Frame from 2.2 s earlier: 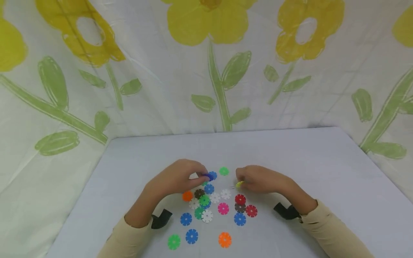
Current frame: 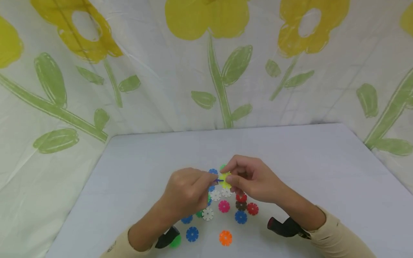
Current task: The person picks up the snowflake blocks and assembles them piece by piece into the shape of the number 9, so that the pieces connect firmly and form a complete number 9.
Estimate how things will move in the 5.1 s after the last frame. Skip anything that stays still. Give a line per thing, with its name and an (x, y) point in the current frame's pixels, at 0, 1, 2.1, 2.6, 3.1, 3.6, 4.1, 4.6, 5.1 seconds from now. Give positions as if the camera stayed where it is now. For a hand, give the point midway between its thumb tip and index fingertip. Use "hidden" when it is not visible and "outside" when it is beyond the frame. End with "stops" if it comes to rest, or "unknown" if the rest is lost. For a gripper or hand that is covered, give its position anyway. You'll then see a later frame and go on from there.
dark blue snowflake block: (219, 181) (203, 194) (195, 186) (194, 184) (197, 185) (199, 187) (198, 186) (196, 191) (200, 206)
yellow snowflake block: (225, 181) (214, 192) (206, 187) (206, 181) (208, 184) (210, 187) (209, 187) (207, 195) (206, 200)
pink snowflake block: (224, 206) (224, 206) (223, 207) (220, 178) (219, 179) (219, 182) (217, 182) (214, 188) (213, 189)
left hand: (213, 179) (212, 200) (207, 191) (208, 186) (209, 192) (211, 193) (210, 196) (208, 202) (209, 191)
right hand: (222, 178) (213, 183) (219, 207) (214, 179) (215, 182) (215, 184) (212, 184) (209, 189) (211, 191)

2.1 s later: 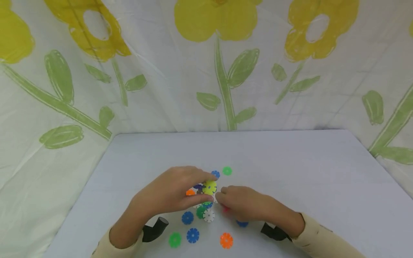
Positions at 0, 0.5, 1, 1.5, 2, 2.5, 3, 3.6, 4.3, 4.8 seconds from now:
dark blue snowflake block: (199, 186) (198, 184) (201, 186) (203, 188) (203, 187) (200, 192) (204, 207) (200, 209) (167, 205) (162, 210)
yellow snowflake block: (210, 188) (210, 182) (212, 185) (214, 188) (213, 188) (211, 196) (210, 201) (206, 199) (177, 195) (173, 200)
pink snowflake block: (226, 209) (225, 179) (224, 181) (224, 183) (222, 183) (218, 189) (217, 190) (212, 188) (186, 187) (184, 191)
left hand: (211, 192) (212, 187) (213, 193) (215, 194) (214, 197) (211, 204) (213, 192) (206, 190) (180, 185) (178, 189)
right hand: (221, 209) (219, 180) (219, 183) (219, 185) (216, 185) (213, 191) (215, 192) (215, 179) (214, 186) (218, 181)

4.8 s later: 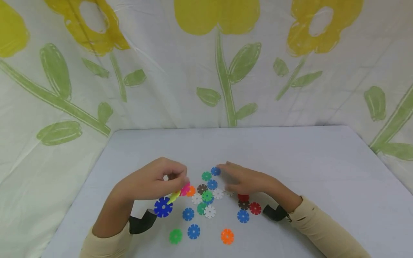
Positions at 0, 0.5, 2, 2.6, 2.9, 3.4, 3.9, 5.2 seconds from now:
dark blue snowflake block: (163, 207) (165, 198) (172, 191) (193, 186) (199, 191) (206, 210) (206, 211) (200, 192)
yellow snowflake block: (174, 197) (174, 186) (180, 180) (194, 175) (200, 180) (210, 198) (211, 201) hidden
pink snowflake block: (185, 188) (183, 176) (187, 169) (195, 163) (201, 168) (214, 186) (217, 189) (205, 175)
red snowflake block: (243, 197) (243, 197) (243, 197) (240, 188) (229, 173) (224, 178) (225, 183) (215, 173)
left hand: (179, 186) (178, 175) (181, 170) (190, 166) (196, 171) (209, 186) (212, 189) (214, 179)
right hand: (219, 178) (220, 180) (234, 187) (236, 194) (226, 178) (222, 184) (224, 187) (249, 201)

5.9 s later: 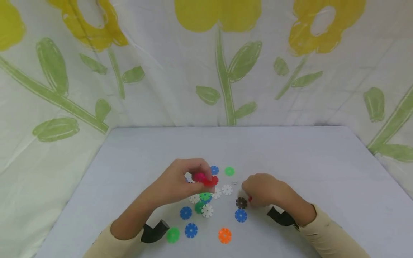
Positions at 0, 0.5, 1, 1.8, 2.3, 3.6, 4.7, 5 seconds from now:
dark blue snowflake block: hidden hidden (197, 201) (207, 212) (203, 222) (192, 192) (212, 214) (212, 223)
yellow snowflake block: hidden hidden hidden (208, 203) (205, 211) (191, 188) (207, 205) (207, 212)
pink snowflake block: (199, 177) (204, 178) (207, 183) (211, 188) (210, 203) hidden (203, 193) (204, 200)
red snowflake block: (211, 181) (215, 183) (219, 185) (217, 185) (217, 195) (192, 170) (206, 184) (208, 191)
red snowflake block: (250, 199) (232, 186) (232, 184) (227, 178) (229, 188) (208, 169) (210, 175) (213, 179)
brown snowflake block: (241, 203) (241, 203) (241, 203) (241, 203) (241, 203) (241, 203) (232, 182) (228, 178)
left hand: (209, 186) (212, 186) (217, 189) (219, 189) (218, 195) (208, 173) (208, 176) (211, 178)
right hand: (250, 201) (229, 196) (228, 194) (225, 179) (230, 190) (229, 191) (227, 189) (224, 183)

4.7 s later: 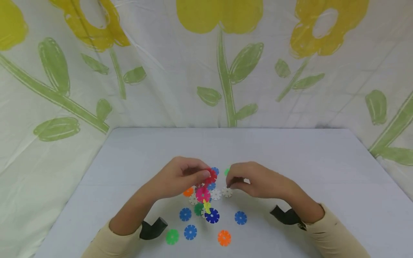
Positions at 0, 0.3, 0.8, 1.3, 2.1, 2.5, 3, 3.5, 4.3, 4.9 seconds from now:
dark blue snowflake block: (212, 216) (212, 225) (213, 229) (216, 233) (207, 222) (199, 217) hidden hidden hidden hidden
yellow snowflake block: (206, 206) (207, 214) (209, 217) (211, 223) (204, 212) (196, 211) hidden hidden hidden hidden
pink snowflake block: (203, 194) (204, 201) (206, 205) (206, 209) (201, 200) (193, 201) hidden hidden (179, 180) hidden
red snowflake block: (206, 186) (208, 192) (209, 194) (210, 199) (206, 190) (198, 188) (188, 185) (187, 182) stops
red snowflake block: (210, 176) (213, 181) (214, 183) (215, 186) (211, 180) (203, 182) (192, 181) (188, 176) (193, 176) (197, 180)
brown snowflake block: (232, 183) (228, 180) (227, 178) (225, 181) (220, 176) (214, 180) (203, 184) (200, 182) (201, 177) (205, 181)
brown snowflake block: (200, 188) (200, 188) (200, 188) (200, 188) (200, 188) hidden hidden hidden (218, 183) (220, 181)
left hand: (208, 177) (211, 179) (213, 181) (213, 184) (211, 176) (214, 186) (204, 190) (200, 185) (202, 181) (206, 185)
right hand: (227, 190) (224, 184) (223, 186) (224, 182) (219, 178) (215, 182) (205, 195) (196, 190) (216, 186) (219, 185)

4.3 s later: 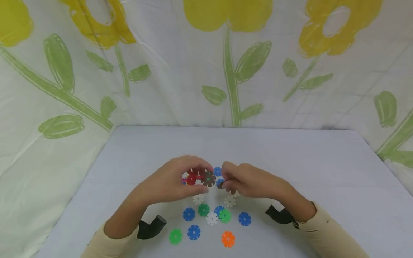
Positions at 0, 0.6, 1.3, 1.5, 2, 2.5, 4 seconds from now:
dark blue snowflake block: hidden hidden hidden hidden hidden (213, 202) (225, 247)
yellow snowflake block: hidden hidden hidden hidden hidden (204, 199) (216, 242)
pink snowflake block: (185, 181) hidden hidden hidden hidden (197, 194) (205, 235)
red snowflake block: (192, 179) (194, 182) (192, 180) (192, 179) (191, 178) (196, 187) (202, 222)
red snowflake block: (199, 177) (202, 181) (204, 183) (202, 184) (198, 173) (196, 181) (199, 208)
brown snowflake block: (208, 178) (212, 182) (219, 185) (216, 184) (208, 174) hidden (206, 196)
brown snowflake block: (223, 184) (226, 182) (234, 184) (230, 183) (223, 175) (209, 168) (214, 189)
orange snowflake block: (228, 239) (228, 239) (228, 239) (228, 239) (228, 239) (228, 239) (228, 186)
left hand: (208, 182) (212, 186) (215, 190) (213, 188) (213, 179) (204, 170) (209, 186)
right hand: (222, 187) (225, 186) (226, 189) (223, 187) (217, 181) (220, 226) (224, 195)

